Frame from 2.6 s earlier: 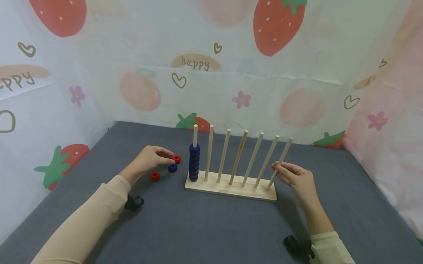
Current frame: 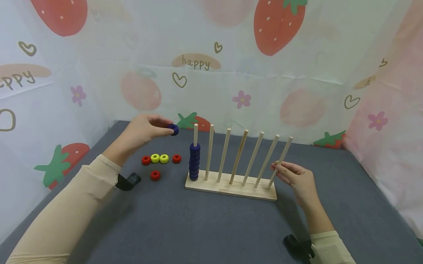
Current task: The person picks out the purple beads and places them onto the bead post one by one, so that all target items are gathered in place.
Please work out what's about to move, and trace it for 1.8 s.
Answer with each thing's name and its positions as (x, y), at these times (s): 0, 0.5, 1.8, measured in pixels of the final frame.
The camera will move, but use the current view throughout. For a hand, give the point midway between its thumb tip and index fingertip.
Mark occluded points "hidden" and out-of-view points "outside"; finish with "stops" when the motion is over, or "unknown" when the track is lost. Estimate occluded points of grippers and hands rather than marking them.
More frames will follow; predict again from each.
purple bead: (173, 130) (180, 121) (192, 119)
left hand: (175, 129) (181, 122) (192, 120)

